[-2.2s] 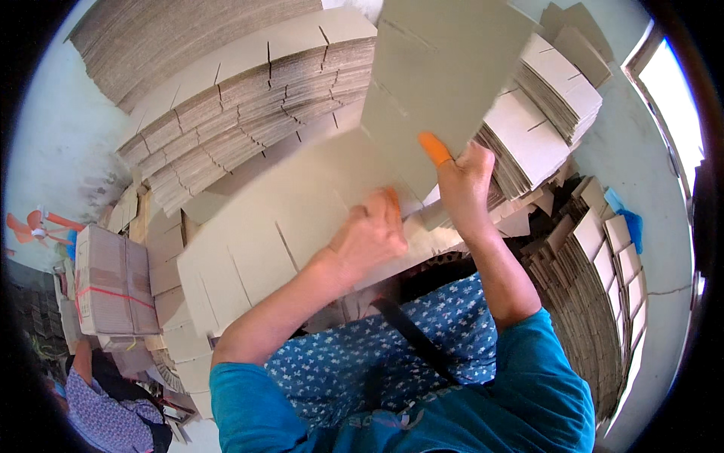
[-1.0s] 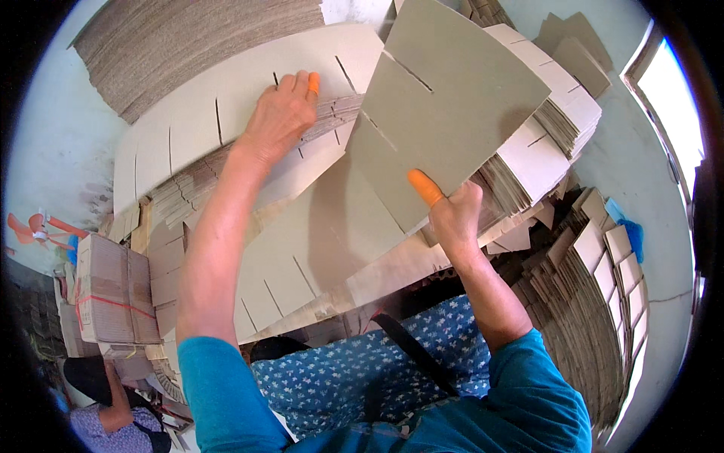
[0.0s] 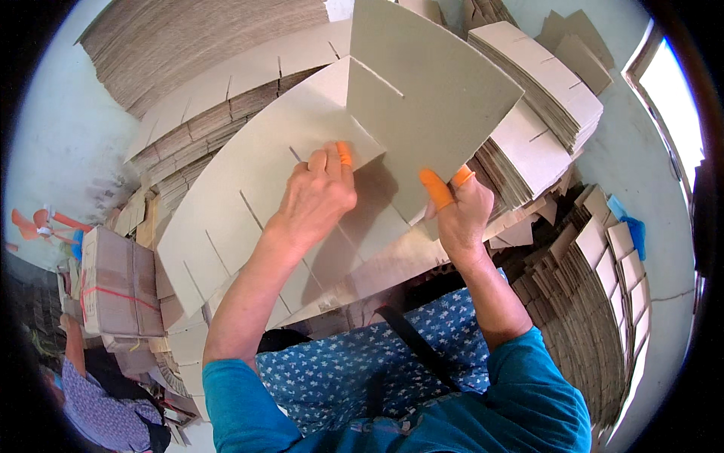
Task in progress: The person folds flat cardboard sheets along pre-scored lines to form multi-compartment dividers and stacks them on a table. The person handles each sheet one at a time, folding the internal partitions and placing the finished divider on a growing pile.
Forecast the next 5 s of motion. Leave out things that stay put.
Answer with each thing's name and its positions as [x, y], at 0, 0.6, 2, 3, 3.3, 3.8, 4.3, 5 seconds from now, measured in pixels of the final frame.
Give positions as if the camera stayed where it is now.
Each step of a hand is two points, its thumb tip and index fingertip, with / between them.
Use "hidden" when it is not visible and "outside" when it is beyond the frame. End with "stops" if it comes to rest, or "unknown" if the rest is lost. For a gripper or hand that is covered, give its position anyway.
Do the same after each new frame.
short slotted cardboard sheet: [421, 102] [406, 107] [382, 103] [401, 229] stops
long slotted cardboard strip: [328, 260] [328, 260] [328, 260] [328, 260] [328, 260] [316, 279] [326, 300] [319, 303]
long slotted cardboard strip: [260, 181] [312, 238] stops
long slotted cardboard strip: [243, 74] [243, 74] [230, 166] [287, 207] [284, 210] [253, 243] stops
short slotted cardboard sheet: [527, 142] [527, 142] [527, 142] [527, 142] [499, 116] [495, 140] [357, 265] [371, 224]
left hand: [328, 181]/[333, 158] [322, 96]/[296, 64] [309, 156]/[318, 125] [269, 215]/[269, 185] [251, 214]/[251, 193] [304, 266]/[301, 246] [332, 280]/[330, 267] [329, 277]/[329, 270]
right hand: [424, 177]/[432, 161] [415, 177]/[425, 167] [410, 195]/[412, 174] [432, 156]/[436, 140] [507, 164]/[514, 157] [529, 129]/[528, 114] [450, 210]/[428, 159] [445, 204]/[434, 156]

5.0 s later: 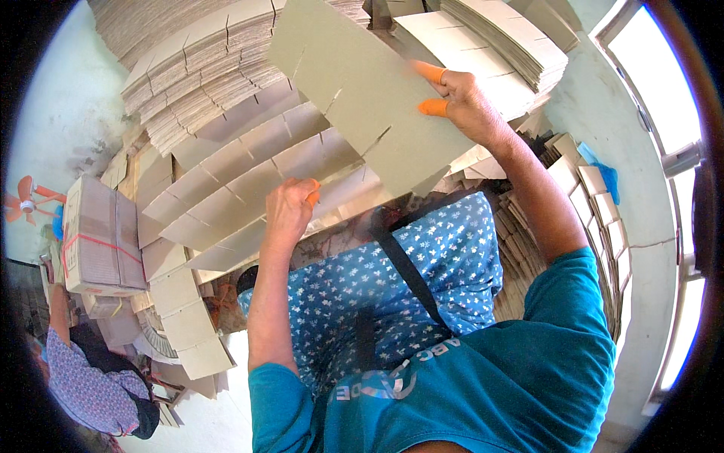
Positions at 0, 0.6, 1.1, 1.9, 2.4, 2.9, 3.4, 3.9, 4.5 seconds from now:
long slotted cardboard strip: [305, 217] [307, 212] [260, 231] [320, 206] [320, 206] [297, 224] [294, 224] [292, 214] [300, 209]
long slotted cardboard strip: [243, 153] [243, 153] [243, 153] [279, 133] [223, 168] stops
short slotted cardboard sheet: [362, 96] [349, 112] [329, 132] [345, 162] stops
short slotted cardboard sheet: [466, 57] [466, 57] [466, 57] [470, 53] [460, 49] [287, 129] [288, 150] [287, 156] [290, 157]
left hand: [314, 195]/[314, 187] [313, 192]/[314, 186] [314, 190]/[314, 182] [261, 145]/[253, 121] [274, 227]/[258, 201] [286, 223]/[285, 214] [285, 218]/[285, 212] [284, 209]/[284, 201] [285, 205]/[286, 196]
right hand: [423, 106]/[411, 69] [411, 124]/[393, 87] [379, 154]/[353, 118] [468, 95]/[478, 75] [481, 65]/[484, 41] [375, 150]/[356, 105] [360, 161]/[339, 126] [342, 183]/[324, 161] [341, 176]/[313, 147]

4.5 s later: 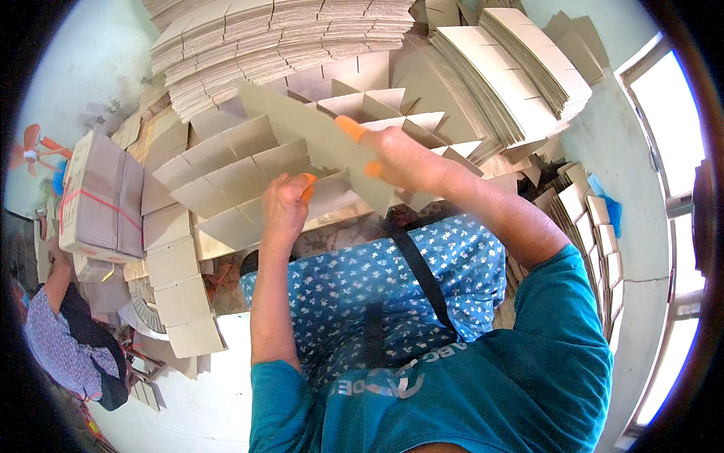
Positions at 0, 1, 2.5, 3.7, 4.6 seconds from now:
long slotted cardboard strip: [322, 196] [329, 196] [289, 208] [284, 215] [262, 223]
long slotted cardboard strip: [255, 138] [255, 138] [255, 138] [255, 138] [237, 148]
short slotted cardboard sheet: [322, 142] [337, 138] stops
short slotted cardboard sheet: [498, 79] [492, 69] [261, 142] [264, 147] [258, 139]
left hand: [306, 190]/[309, 180] [291, 203]/[284, 185] [277, 199]/[274, 192] [276, 205]/[270, 198] [211, 150]/[213, 152]
right hand: [371, 169]/[348, 135] [511, 106]/[509, 105] [320, 143]/[301, 102] [337, 156]/[324, 107] [347, 163]/[321, 102]

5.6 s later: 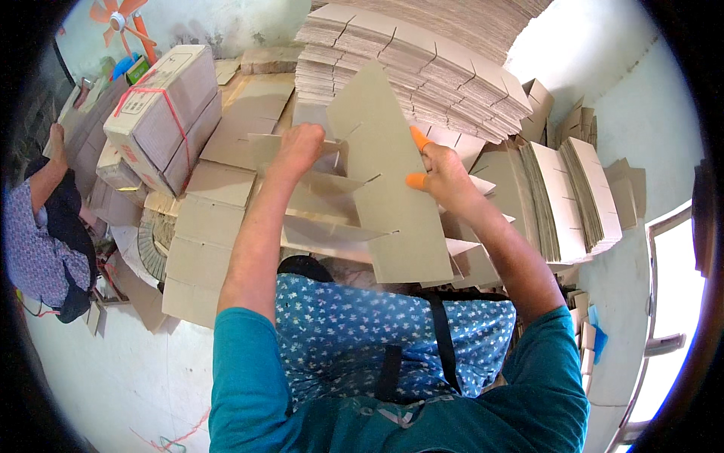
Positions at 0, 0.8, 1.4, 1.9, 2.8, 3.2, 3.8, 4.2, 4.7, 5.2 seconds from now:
long slotted cardboard strip: [345, 241] [345, 241] [366, 234] [365, 235] [365, 235] [365, 235] [355, 228] [366, 225] [323, 215] [319, 210]
long slotted cardboard strip: [328, 156] [294, 145] [326, 144] [326, 144] [373, 159] [386, 161] [281, 140] stops
short slotted cardboard sheet: [390, 176] [373, 188] [370, 185] [365, 179] [376, 198] stops
short slotted cardboard sheet: [560, 198] [560, 198] [560, 198] [560, 198] [560, 198] [558, 193] [551, 185] [569, 144] [371, 155] [349, 164]
left hand: [313, 144]/[313, 143] [333, 178]/[331, 152] [347, 223]/[350, 216] [343, 209]/[344, 193] [306, 148]/[329, 125] [314, 148]/[335, 122] [281, 194]/[281, 166] [285, 210]/[281, 179] [309, 210]/[312, 195] [310, 208]/[312, 199]
right hand: [406, 179]/[409, 144] [385, 192]/[395, 142] [406, 233]/[401, 207] [401, 251]/[396, 209] [415, 229]/[416, 214] [540, 221]/[556, 220] [548, 223]/[556, 221] [568, 189]/[584, 171] [410, 179]/[414, 120] [379, 177]/[378, 135]

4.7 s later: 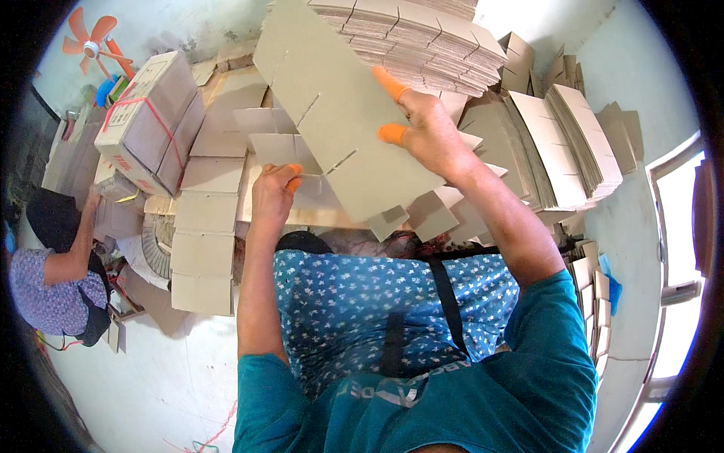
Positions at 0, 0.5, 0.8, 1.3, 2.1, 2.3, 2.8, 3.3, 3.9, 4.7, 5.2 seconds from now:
short slotted cardboard sheet: [481, 179] [481, 179] [481, 179] [481, 179] [481, 179] [481, 179] [472, 196] hidden hidden hidden hidden
long slotted cardboard strip: [317, 190] [311, 186] [313, 185] [314, 198] [350, 200] [328, 192] [378, 197] [423, 171] [215, 37] [212, 180] [264, 130]
long slotted cardboard strip: [283, 149] [283, 149] [283, 149] [283, 149] [283, 149] [283, 149] [409, 128] [481, 147] [226, 32] hidden hidden
long slotted cardboard strip: [269, 121] [269, 121] [269, 121] [269, 121] [269, 121] [269, 121] [363, 127] [409, 174] [205, 50] hidden hidden
short slotted cardboard sheet: [339, 113] [325, 128] [323, 126] [321, 135] [306, 153] [304, 155] [325, 177] hidden hidden hidden hidden
short slotted cardboard sheet: [549, 147] [549, 147] [549, 147] [549, 147] [549, 147] [549, 147] [549, 147] [549, 147] [549, 147] [516, 144] [556, 123]
left hand: [298, 183]/[299, 168] [299, 181]/[299, 172] [300, 181]/[301, 171] [301, 188]/[301, 178] [305, 176]/[307, 165] [301, 178]/[303, 166] [316, 185]/[328, 133] [329, 142]/[340, 128] [190, 144]/[184, 122] [233, 198]/[220, 196] [385, 64]/[378, 36]
right hand: [386, 134]/[381, 77] [357, 138]/[352, 99] [361, 137]/[356, 95] [361, 150]/[351, 103] [329, 166]/[326, 155] [335, 185]/[336, 176] [418, 127]/[440, 114] [433, 183]/[429, 166] [506, 170]/[518, 156] [524, 152]/[530, 156] [560, 179]/[568, 177]

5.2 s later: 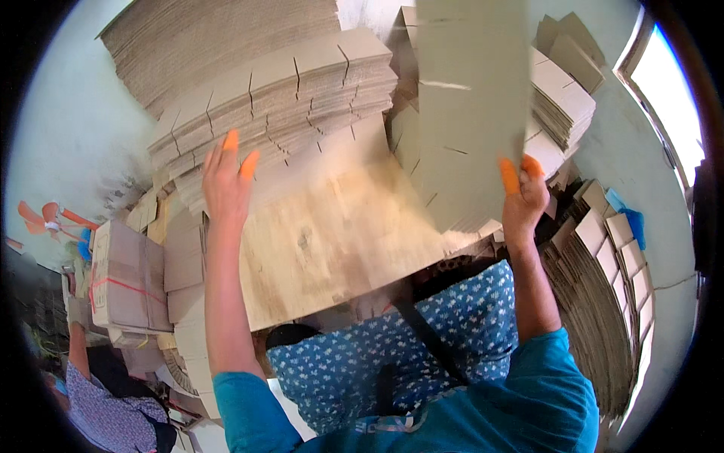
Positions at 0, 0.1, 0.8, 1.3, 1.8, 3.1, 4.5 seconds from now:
short slotted cardboard sheet: [469, 108] [503, 101] [483, 107] [497, 105] [497, 103] [438, 93] [411, 114]
long slotted cardboard strip: [266, 74] [266, 74] [257, 74] [266, 103] [269, 146] [328, 218] hidden
long slotted cardboard strip: hidden hidden hidden hidden [262, 73] [264, 78] [294, 217]
left hand: [255, 156]/[233, 132] [281, 110]/[259, 83] [305, 70]/[295, 72] [328, 109]/[346, 81] [328, 154]/[341, 125] [304, 79]/[311, 61] [393, 218]/[380, 177]
right hand: [513, 165]/[522, 156] [509, 164]/[518, 157] [490, 172]/[482, 173] [483, 179]/[473, 177] [471, 176]/[468, 173] [420, 175]/[442, 186] [422, 162]/[427, 154]

